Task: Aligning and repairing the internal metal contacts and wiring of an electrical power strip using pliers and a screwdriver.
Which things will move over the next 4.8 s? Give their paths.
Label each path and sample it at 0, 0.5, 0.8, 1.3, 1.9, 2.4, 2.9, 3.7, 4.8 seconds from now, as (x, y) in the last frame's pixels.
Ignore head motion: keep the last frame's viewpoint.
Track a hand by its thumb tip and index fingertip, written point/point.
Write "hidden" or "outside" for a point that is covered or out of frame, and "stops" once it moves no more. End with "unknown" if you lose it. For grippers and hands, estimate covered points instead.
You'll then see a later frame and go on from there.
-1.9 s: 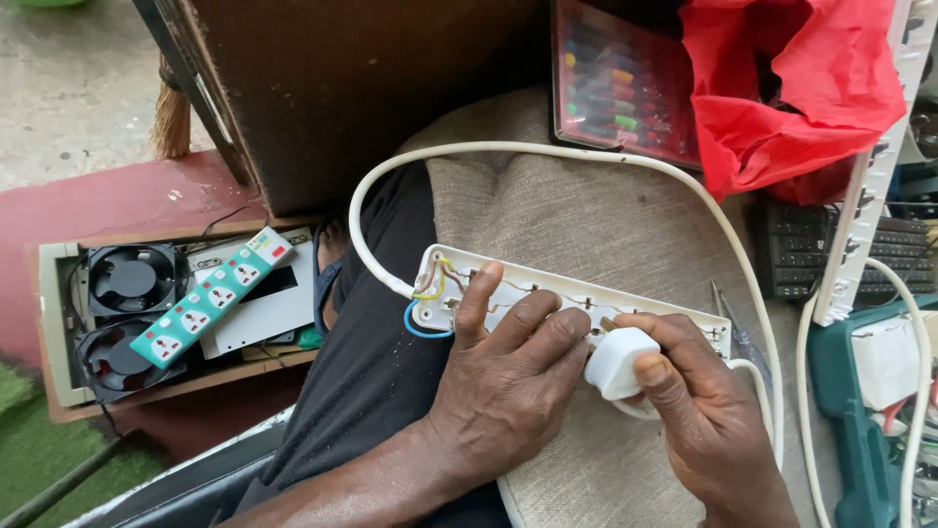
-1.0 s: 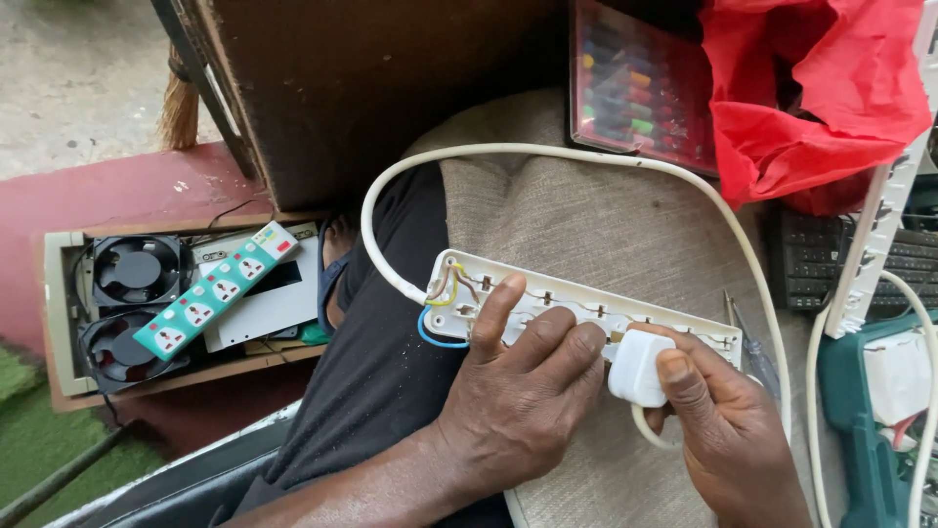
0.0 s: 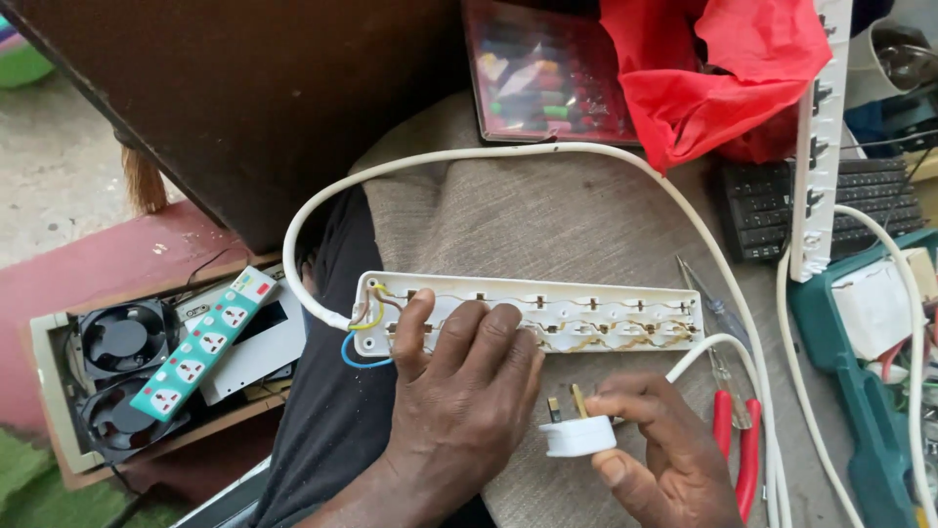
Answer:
open white power strip base: (528, 315) (549, 319) (545, 319) (532, 314) (523, 314) (518, 313) (516, 305) (515, 303) (523, 306)
white three-pin plug with cord: (579, 434) (566, 430) (564, 440) (587, 387) (573, 381) (570, 379) (571, 377) (565, 370) (577, 392)
left hand: (534, 336)/(523, 344) (545, 359)/(528, 339) (543, 367)/(517, 366) (528, 362)/(508, 366) (525, 361)/(526, 348) (524, 358)/(527, 342) (525, 357)/(519, 357) (517, 357)/(513, 358) (518, 356)/(519, 333)
right hand: (608, 457)/(591, 405) (597, 444)/(581, 392) (556, 471)/(560, 406) (602, 413)/(603, 354) (582, 404)/(587, 350) (576, 403)/(588, 349) (574, 396)/(583, 343) (569, 385)/(584, 331) (603, 406)/(588, 352)

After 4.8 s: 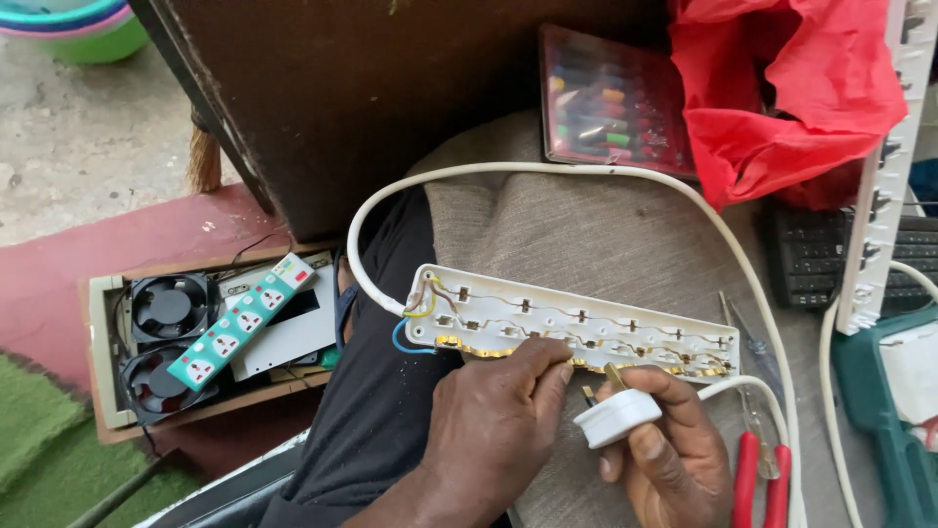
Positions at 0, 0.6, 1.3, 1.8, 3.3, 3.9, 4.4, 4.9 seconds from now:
open white power strip base: (572, 326) (581, 333) (582, 333) (590, 335) (589, 336) (571, 323) (563, 321) (558, 322)
white three-pin plug with cord: (617, 417) (623, 411) (555, 453) (573, 474) (590, 476) stops
red-handled pliers: (761, 469) (761, 469) (761, 469) (761, 469) (812, 422) (676, 390) (635, 385) (631, 382)
left hand: (563, 374)/(565, 352) (497, 396)/(482, 354) (507, 360)/(508, 333) (523, 367)/(529, 338) (526, 363)/(527, 343) (523, 358)/(523, 345) stops
right hand: (643, 433)/(630, 378) (660, 435)/(642, 372) (568, 459)/(548, 414) (654, 498)/(650, 436) (875, 402)/(937, 386) (657, 390)/(706, 313) (625, 377)/(668, 357) (624, 385)/(769, 306)

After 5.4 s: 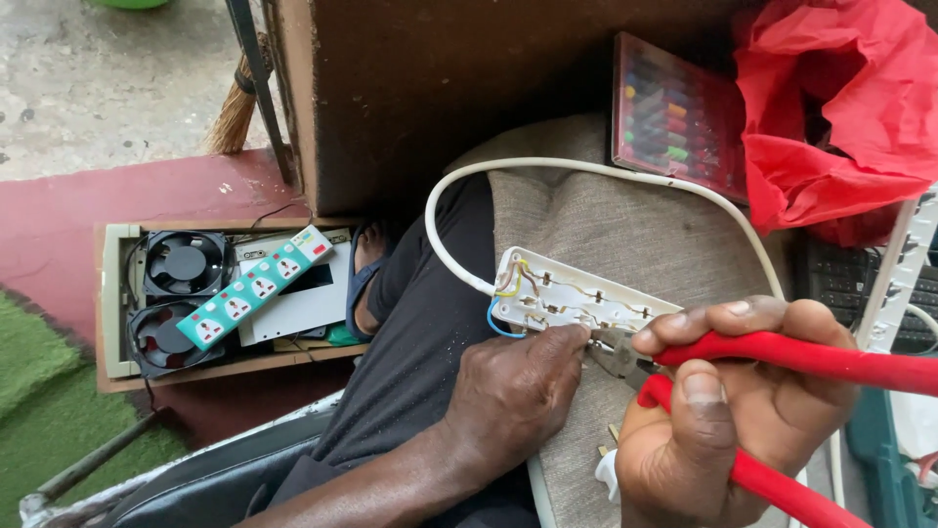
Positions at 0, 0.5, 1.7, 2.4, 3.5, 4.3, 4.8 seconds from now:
open white power strip base: (621, 312) (617, 312) (640, 321) (650, 323) (627, 309) (618, 307) (617, 302)
white three-pin plug with cord: (608, 471) (608, 471) (608, 471) (608, 471) (630, 392) (632, 372) (628, 359)
red-handled pliers: (711, 381) (698, 380) (856, 495) (704, 521) hidden hidden hidden
left hand: (573, 352)/(581, 336) (570, 346)/(574, 355) (580, 350)/(585, 328) (584, 348)/(589, 329) (581, 343)/(585, 324) (561, 338)/(575, 347) (564, 339)/(580, 338)
right hand: (698, 375)/(806, 314) (677, 361)/(793, 316) (930, 464)/(889, 430) (628, 527)/(678, 440) (645, 402)/(644, 351) (646, 384)/(646, 347) (648, 368)/(640, 336)

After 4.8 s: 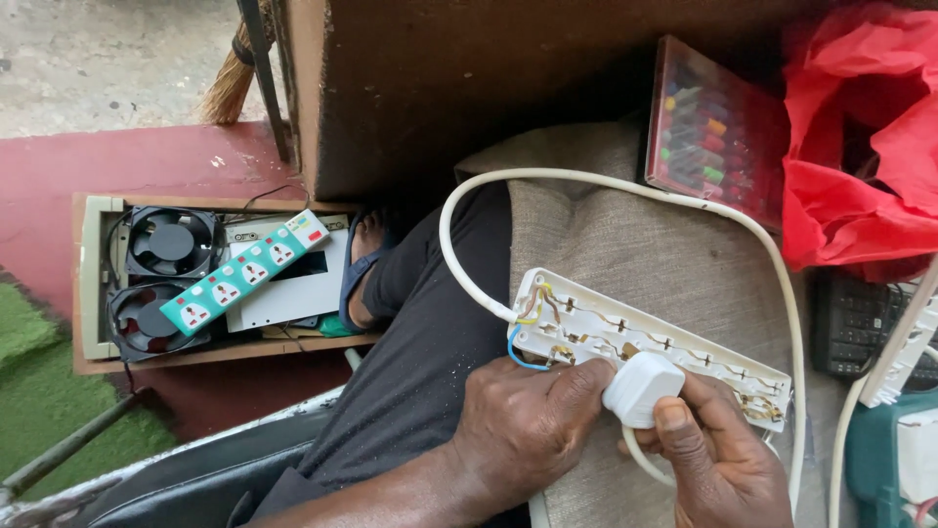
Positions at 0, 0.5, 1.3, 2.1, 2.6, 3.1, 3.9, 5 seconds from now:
open white power strip base: (651, 345) (661, 350) (678, 354) (648, 354) (647, 349) (645, 346) (657, 348) (708, 367)
white three-pin plug with cord: (642, 387) (695, 443) (660, 418) (600, 380) (595, 377) (582, 380) (588, 378) (616, 445)
left hand: (589, 379)/(606, 379) (593, 383)/(610, 362) (556, 365)/(547, 335) (546, 359)/(549, 352) (543, 360)/(559, 325) (532, 355)/(550, 354) (545, 352)/(557, 346) (562, 353)/(566, 339)
right hand: (670, 408)/(660, 368) (726, 464)/(697, 400) (697, 442)/(679, 359) (631, 403)/(632, 338) (621, 406)/(632, 344) (606, 406)/(620, 348) (615, 398)/(622, 344) (612, 453)/(597, 390)

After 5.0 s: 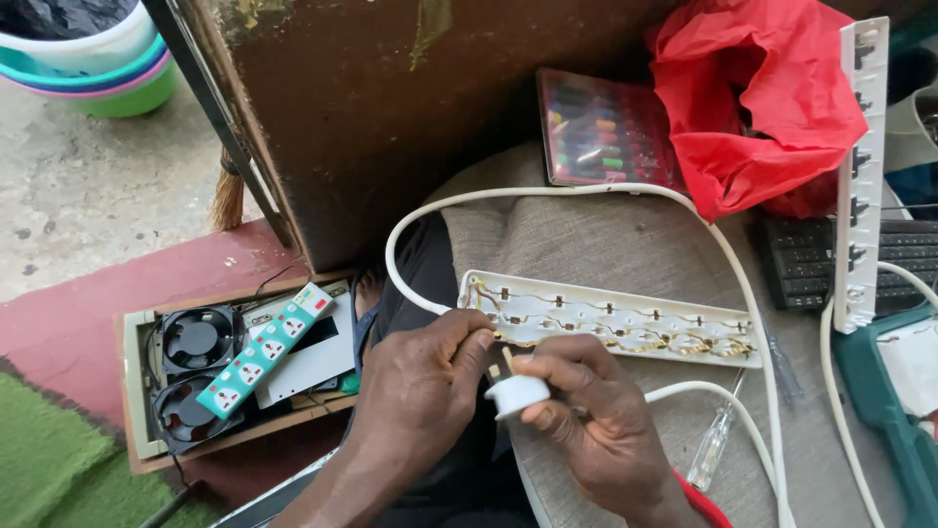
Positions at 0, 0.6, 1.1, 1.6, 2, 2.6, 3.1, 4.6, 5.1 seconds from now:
open white power strip base: (608, 321) (634, 323) (630, 328) (611, 328) (608, 328) (619, 379) (659, 389) (640, 383) (636, 377)
white three-pin plug with cord: (517, 395) outside outside outside stops
clear-handled tester screwdriver: (712, 443) (712, 443) (712, 443) (712, 443) (729, 447) (931, 453) (810, 466) (819, 527) (819, 527)
left hand: (486, 339)/(494, 328) (501, 347)/(503, 321) (542, 379)/(532, 348) (521, 388)/(543, 275) (514, 367)/(550, 268) (510, 379)/(571, 302) (595, 414)/(606, 377) (725, 430)/(703, 427) (723, 420)/(708, 423)
right hand: (531, 407)/(517, 361) (621, 505)/(623, 471) outside outside (731, 465)/(713, 446) (887, 469)/(861, 446) (774, 466)/(772, 439) (764, 454)/(760, 438) (763, 454)/(757, 435)

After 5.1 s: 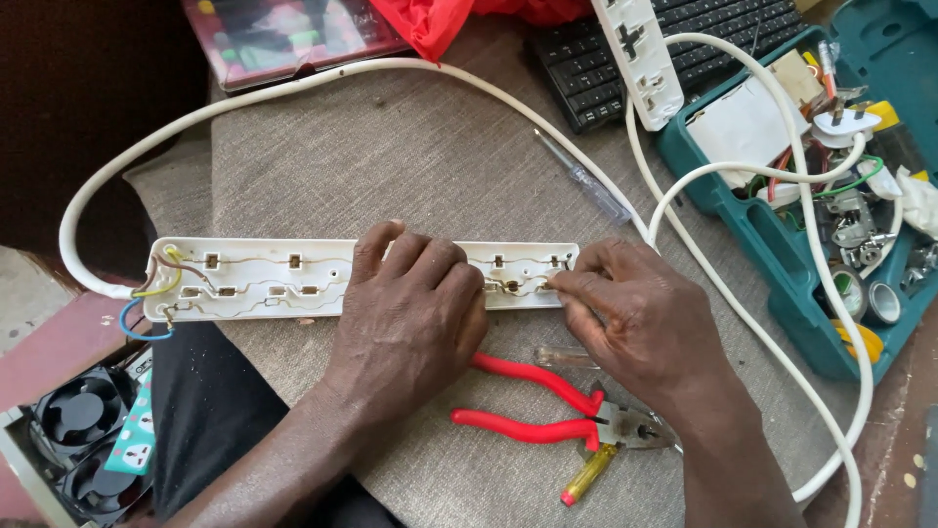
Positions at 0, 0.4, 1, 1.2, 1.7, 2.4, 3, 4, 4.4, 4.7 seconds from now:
left hand: (481, 285)/(463, 295) (476, 277)/(467, 295) (472, 289)/(490, 279) (475, 297)/(490, 280) (473, 294)/(489, 289) (468, 288)/(489, 274) (473, 284)/(467, 295) (469, 286)/(475, 295) (478, 291)/(472, 301) (476, 289)/(469, 304)
right hand: (564, 299)/(550, 283) (572, 306)/(547, 287) (578, 288)/(554, 278) (593, 278)/(578, 268) (566, 292)/(556, 280) (534, 296)/(557, 289) (535, 293)/(553, 285) (530, 289)/(552, 277) (527, 293)/(555, 283) (529, 292)/(553, 286)

